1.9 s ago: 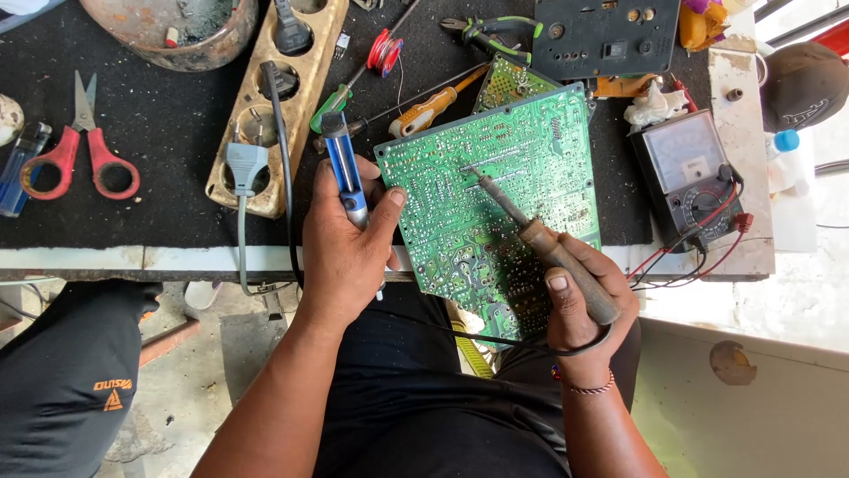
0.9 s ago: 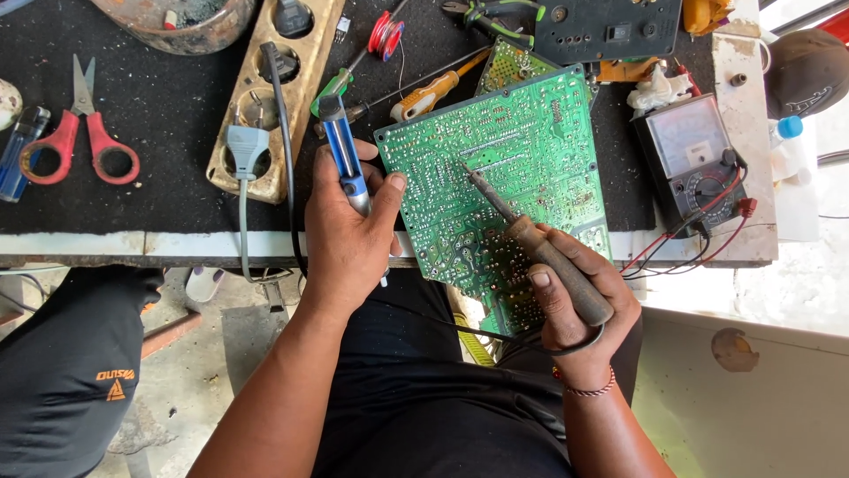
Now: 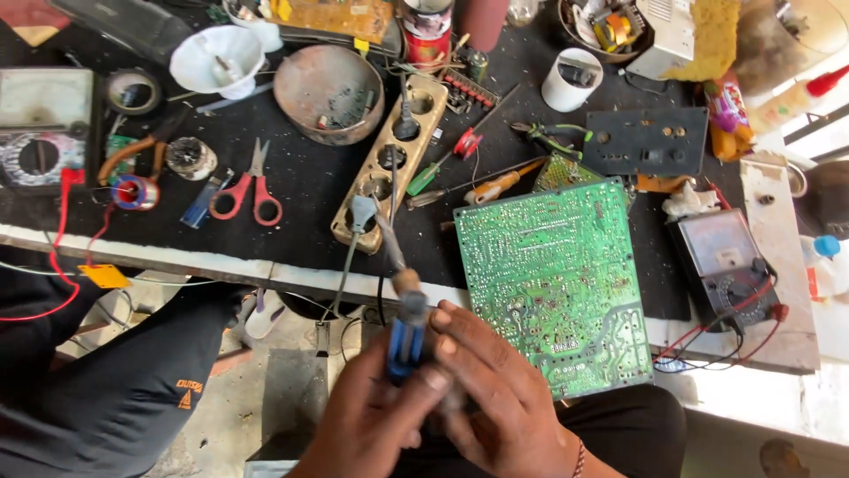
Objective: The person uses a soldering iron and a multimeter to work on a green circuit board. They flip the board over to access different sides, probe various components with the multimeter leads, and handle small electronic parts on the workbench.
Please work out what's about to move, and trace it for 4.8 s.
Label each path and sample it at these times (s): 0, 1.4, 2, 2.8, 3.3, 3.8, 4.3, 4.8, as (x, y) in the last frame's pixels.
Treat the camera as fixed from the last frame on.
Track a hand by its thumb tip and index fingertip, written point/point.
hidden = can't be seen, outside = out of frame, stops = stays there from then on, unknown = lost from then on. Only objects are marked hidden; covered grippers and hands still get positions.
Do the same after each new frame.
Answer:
large green and brown circuit board: (554, 285) (547, 280) (682, 306) (535, 231) (545, 303) (540, 316) (546, 295) (548, 294)
soldering iron with wooden handle: (405, 279) (305, 92) stops
blue and silver desoldering pump: (406, 345) (412, 200) (460, 189) (499, 183) (521, 179) stops
long thin screwdriver with dark handle: (471, 182) (471, 182) (471, 182) (471, 182) (471, 182) (424, 197) hidden hidden
left hand: (438, 375)/(443, 334) (434, 215)/(422, 180) (469, 213)/(460, 162) (470, 265)/(478, 234) (499, 266)/(479, 276) (518, 260)/(522, 264) (516, 252)/(525, 246) (515, 250)/(514, 231)
right hand: (438, 406)/(442, 344) (616, 318)/(638, 285) (762, 382)/(750, 358) (540, 348)/(552, 324) (577, 183)/(581, 160) (441, 193)/(447, 186) (436, 110)/(446, 106) (691, 114)/(695, 115)

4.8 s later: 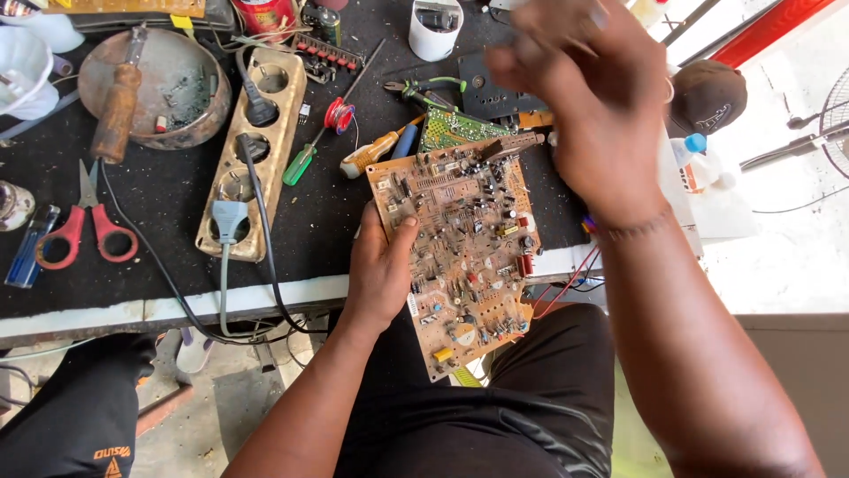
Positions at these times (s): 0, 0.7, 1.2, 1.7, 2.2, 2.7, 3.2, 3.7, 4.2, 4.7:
large green and brown circuit board: (454, 255) (451, 256) (448, 255) (453, 254) (478, 258) (466, 256) stops
long thin screwdriver with dark handle: hidden (599, 254) (586, 264) (571, 278) (564, 278) (561, 261) (561, 263) (555, 264) stops
left hand: (410, 220)/(408, 200) (406, 212)/(361, 179) (400, 211)/(356, 162) (409, 209)/(363, 158) (493, 182)/(482, 113) (480, 178)/(474, 141) stops
right hand: (518, 43)/(524, 44) (662, 324)/(673, 310) (638, 327)/(640, 315) (604, 350)/(612, 323) (598, 349)/(608, 325) (598, 344)/(598, 314) (603, 339)/(599, 310) (590, 340)/(584, 310) (586, 342)/(581, 313) (584, 344)/(581, 315)

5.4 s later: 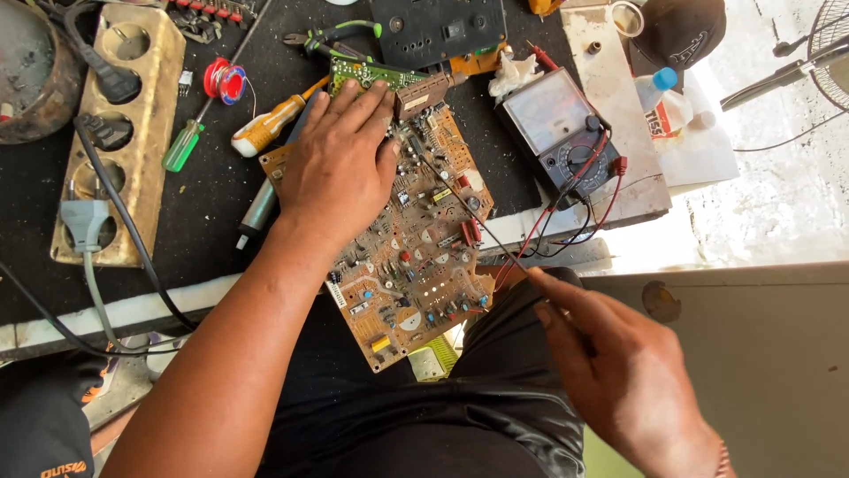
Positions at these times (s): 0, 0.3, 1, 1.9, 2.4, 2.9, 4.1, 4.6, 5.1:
long thin screwdriver with dark handle: (488, 232) (486, 218) (485, 223) (482, 224) (489, 231) (482, 225) (488, 214) (488, 201) (482, 220)
right hand: (548, 319)/(536, 275) (554, 285)/(528, 250) (545, 286)/(524, 255) (537, 296)/(517, 256) (534, 287)/(509, 260) (536, 303)/(517, 256) (547, 287)/(524, 245) (555, 270)/(525, 226) (540, 294)/(516, 249)

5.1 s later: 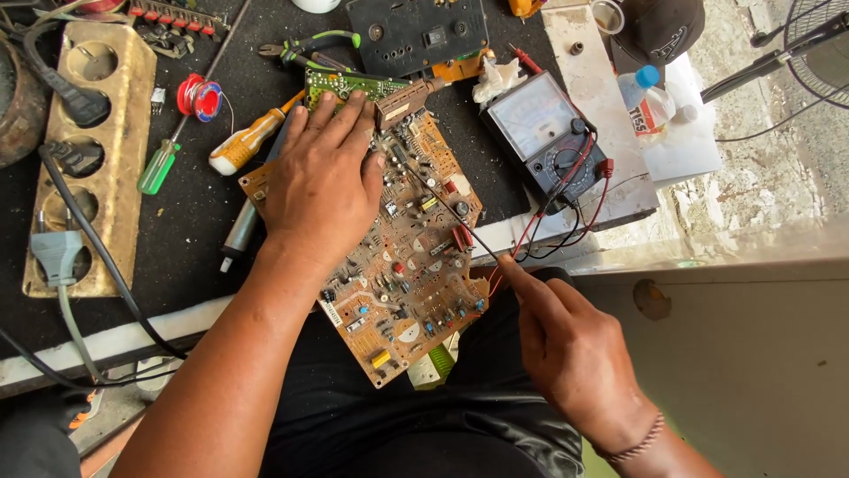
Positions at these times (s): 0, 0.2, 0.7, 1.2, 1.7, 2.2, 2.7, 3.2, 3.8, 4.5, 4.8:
long thin screwdriver with dark handle: (470, 231) (476, 215) (471, 230) (465, 228) (470, 207) (460, 221) (456, 225) (459, 217) (455, 224) (468, 175) (467, 214)
right hand: (531, 304)/(505, 260) (544, 280)/(511, 238) (527, 304)/(503, 260) (522, 306)/(500, 259) (540, 276)/(508, 233) (512, 296)/(491, 254) (506, 299)/(488, 256) (517, 293)/(491, 248) (503, 298)/(485, 256) (532, 213)/(493, 174) (521, 280)/(498, 239)

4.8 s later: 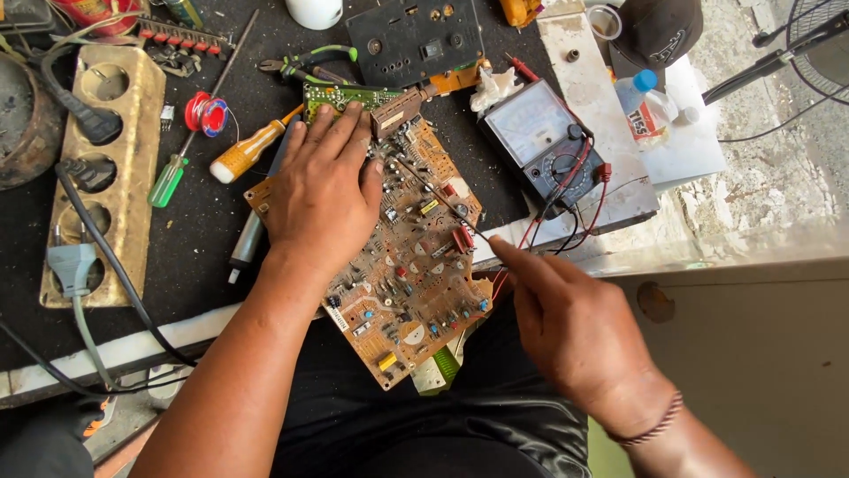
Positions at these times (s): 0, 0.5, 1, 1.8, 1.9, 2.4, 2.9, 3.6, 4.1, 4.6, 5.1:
long thin screwdriver with dark handle: (464, 220) (527, 177) (351, 119) (491, 183) (502, 212) (471, 216) (460, 220) (454, 225) (454, 220) (457, 204) (457, 221)
left hand: (378, 163)/(367, 116) (377, 161)/(366, 114) (375, 164)/(368, 117) (380, 160)/(365, 115) (380, 161)/(367, 117) (379, 164)/(364, 146) (372, 170)/(392, 158) stops
right hand: (519, 285)/(495, 244) (559, 265)/(548, 252) (411, 163)/(395, 140) (541, 239)/(521, 214) (553, 268)/(533, 233) (540, 279)/(512, 241) (528, 291)/(498, 248) (505, 292)/(479, 254) (506, 290)/(481, 247) (506, 275)/(471, 214) (503, 285)/(484, 250)

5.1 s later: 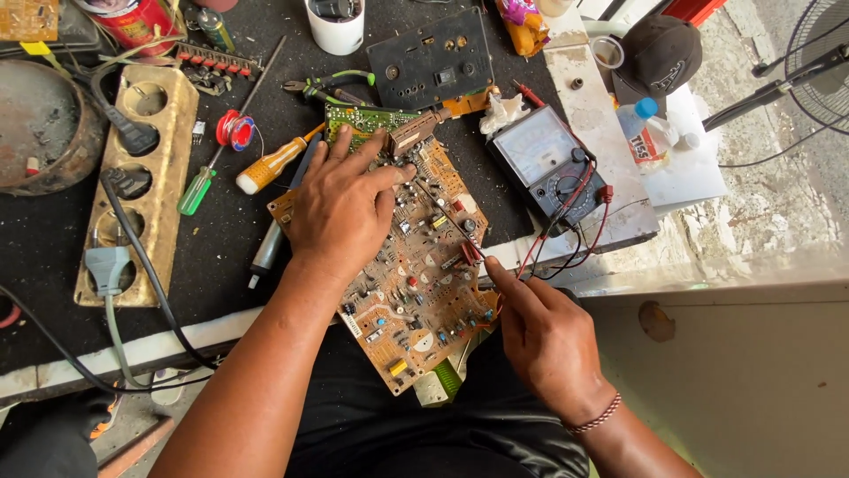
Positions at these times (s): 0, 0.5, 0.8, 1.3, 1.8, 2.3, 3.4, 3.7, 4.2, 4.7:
long thin screwdriver with dark handle: (466, 235) (466, 236) (473, 233) (468, 238) (468, 239) (475, 223) (481, 215) (470, 195) (550, 155) (502, 144)
right hand: (509, 298)/(491, 263) (509, 297)/(491, 264) (521, 289)/(500, 258) (507, 294)/(493, 262) (503, 295)/(492, 265) (526, 285)/(498, 239) (528, 260)/(503, 226) (510, 225)/(493, 199) (551, 243)/(548, 248) (474, 220)/(490, 223)

